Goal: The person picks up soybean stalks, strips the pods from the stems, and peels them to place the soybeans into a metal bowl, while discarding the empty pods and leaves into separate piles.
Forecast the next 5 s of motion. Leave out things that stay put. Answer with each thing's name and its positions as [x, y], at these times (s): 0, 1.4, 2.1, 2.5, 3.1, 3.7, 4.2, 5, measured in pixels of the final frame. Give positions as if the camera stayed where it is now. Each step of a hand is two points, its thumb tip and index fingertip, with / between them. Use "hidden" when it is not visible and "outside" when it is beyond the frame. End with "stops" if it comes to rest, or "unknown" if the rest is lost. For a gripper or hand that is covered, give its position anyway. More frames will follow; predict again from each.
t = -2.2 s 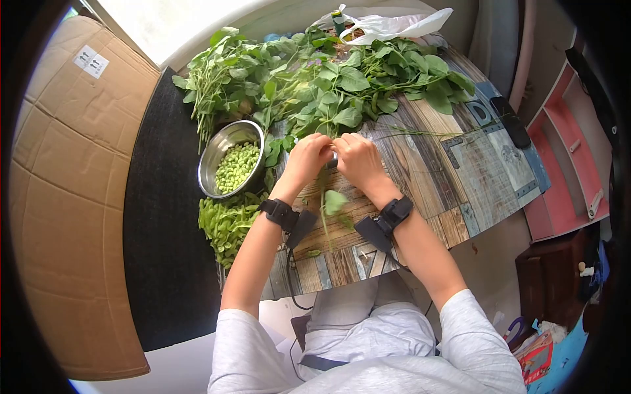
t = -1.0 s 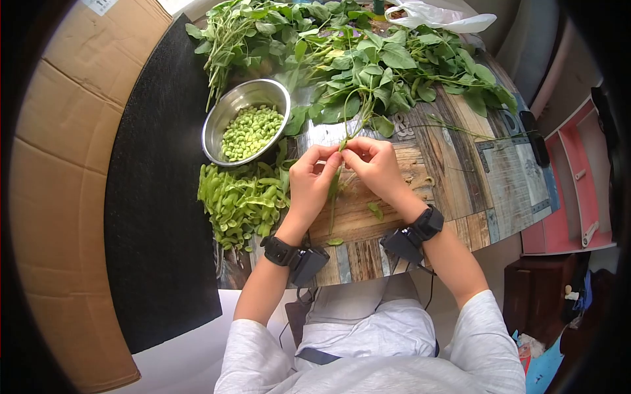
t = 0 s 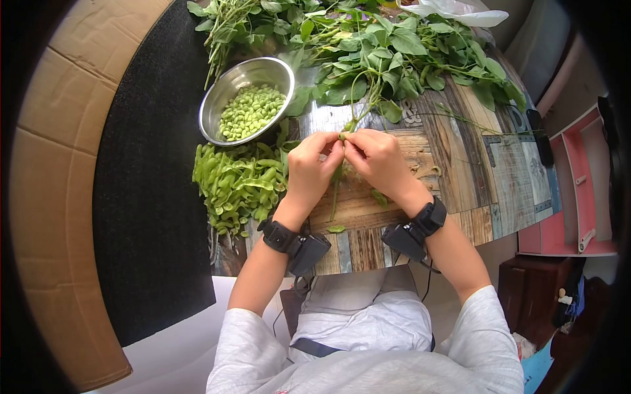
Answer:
right hand: [348, 145]/[352, 145] [344, 149]/[350, 144] [346, 144]/[346, 151] [348, 138]/[345, 149] [347, 137]/[346, 130] [343, 140]/[340, 133] [348, 135]/[343, 134] [351, 138]/[348, 130]

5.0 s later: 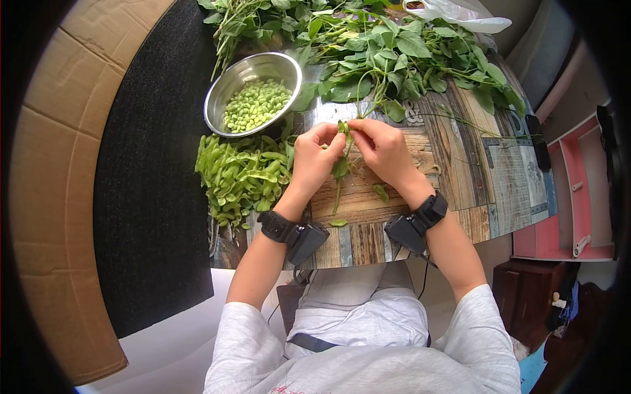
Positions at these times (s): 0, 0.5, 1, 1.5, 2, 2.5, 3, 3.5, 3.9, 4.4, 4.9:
left hand: [344, 135]/[344, 132] [341, 136]/[343, 135] [342, 138]/[343, 138] [341, 136]/[342, 137] [346, 139]/[344, 136] [340, 133]/[336, 134] [334, 131]/[332, 130] [333, 133]/[329, 135] [339, 136]/[337, 134] [248, 172]/[245, 170] [323, 176]/[303, 181]
right hand: [356, 134]/[353, 126] [354, 136]/[353, 129] [353, 139]/[353, 129] [355, 129]/[349, 128] [353, 132]/[350, 133] [362, 120]/[357, 123] [358, 119]/[357, 121] [260, 87]/[229, 52] [393, 80]/[386, 67] [397, 103]/[393, 95] [420, 98]/[416, 88]

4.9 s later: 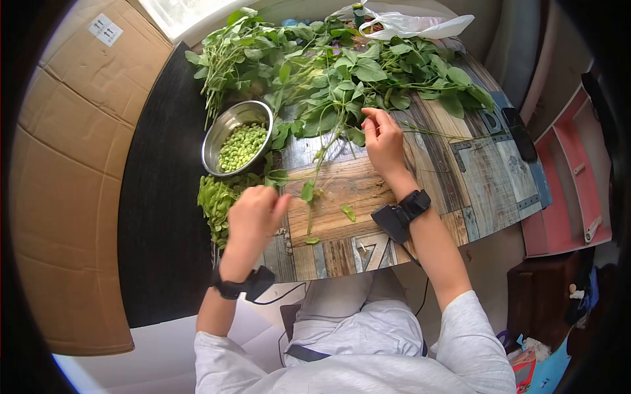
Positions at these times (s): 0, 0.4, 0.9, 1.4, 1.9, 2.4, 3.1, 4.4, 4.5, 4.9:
leafy soybean stalk: [333, 138] [328, 125] [272, 66] [311, 90] [321, 107] [317, 118] [316, 116] [310, 129] stops
green soybean pod: hidden hidden hidden hidden hidden [360, 127] [335, 142] [335, 136] [330, 141] [322, 154]
left hand: [288, 201]/[272, 207] [301, 190]/[290, 196] [256, 166]/[247, 187] [285, 184]/[276, 201] [304, 191]/[301, 205] [286, 184]/[283, 181] [328, 146]/[327, 140] [318, 144]/[316, 129] [326, 154]/[325, 143] [314, 162]/[313, 155]
right hand: [370, 121]/[365, 113] [371, 121]/[366, 113] [375, 119]/[372, 111] [345, 131]/[351, 139] [356, 133]/[359, 131] [361, 128]/[365, 125] [342, 145]/[341, 141] [340, 133]/[335, 129] [336, 138]/[330, 133] [327, 154]/[321, 150]

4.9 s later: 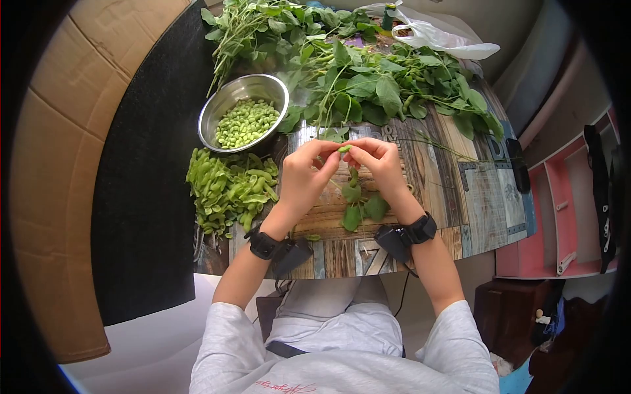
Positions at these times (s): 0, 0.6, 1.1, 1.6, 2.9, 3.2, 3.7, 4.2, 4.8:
green soybean pod: [344, 149] [340, 150] [336, 155] [332, 160] [334, 163] [334, 156] [334, 159] [335, 160] [328, 161]
left hand: [336, 156]/[336, 147] [330, 163]/[332, 156] [330, 162]/[328, 157] [327, 166]/[325, 161] [329, 165]/[331, 166] [328, 162]/[328, 162] [328, 160]/[331, 161] [332, 157]/[334, 161] [324, 155]/[329, 155]
right hand: [350, 149]/[343, 143] [341, 157]/[335, 153] [341, 163]/[339, 156] [339, 167]/[337, 161] [344, 162]/[336, 164] [334, 160]/[338, 152] [339, 158]/[339, 150] [329, 170]/[332, 155] [337, 160]/[331, 154]

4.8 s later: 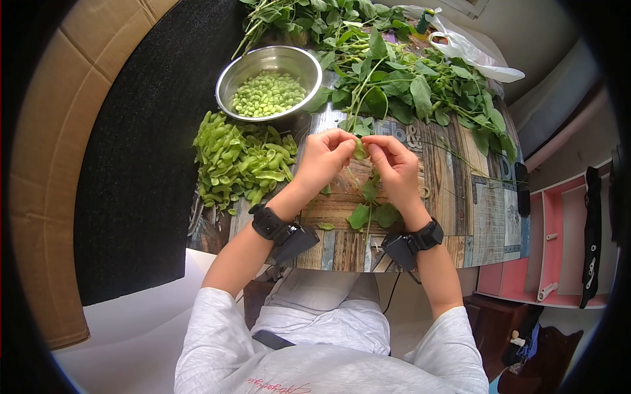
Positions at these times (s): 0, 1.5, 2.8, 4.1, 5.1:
left hand: [356, 142]/[359, 143] [356, 145]/[357, 149] [242, 147]/[244, 135] [367, 162]/[364, 157] [370, 167]/[366, 159]
right hand: [369, 150]/[364, 142] [389, 135]/[379, 140] [387, 137]/[386, 126] [380, 159]/[377, 161] [381, 149]/[379, 160]

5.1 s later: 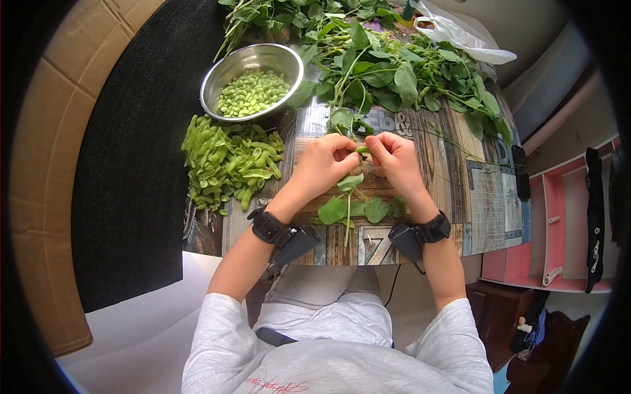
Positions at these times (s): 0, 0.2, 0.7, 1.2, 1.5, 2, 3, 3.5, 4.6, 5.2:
left hand: [356, 158]/[353, 150] [352, 155]/[350, 148] [353, 158]/[351, 153] [354, 151]/[357, 155] [349, 146]/[350, 143] [356, 143]/[357, 133] [354, 151]/[353, 145] [350, 151]/[349, 146] [344, 148]/[345, 146] [350, 142]/[350, 142]
right hand: [367, 139]/[366, 150] [362, 150]/[361, 142] [367, 156]/[363, 150] [373, 152]/[366, 148] [375, 141]/[378, 136] [377, 136]/[373, 129] [363, 150]/[359, 146] [358, 154]/[359, 151] [357, 152]/[352, 154] [362, 145]/[359, 141]

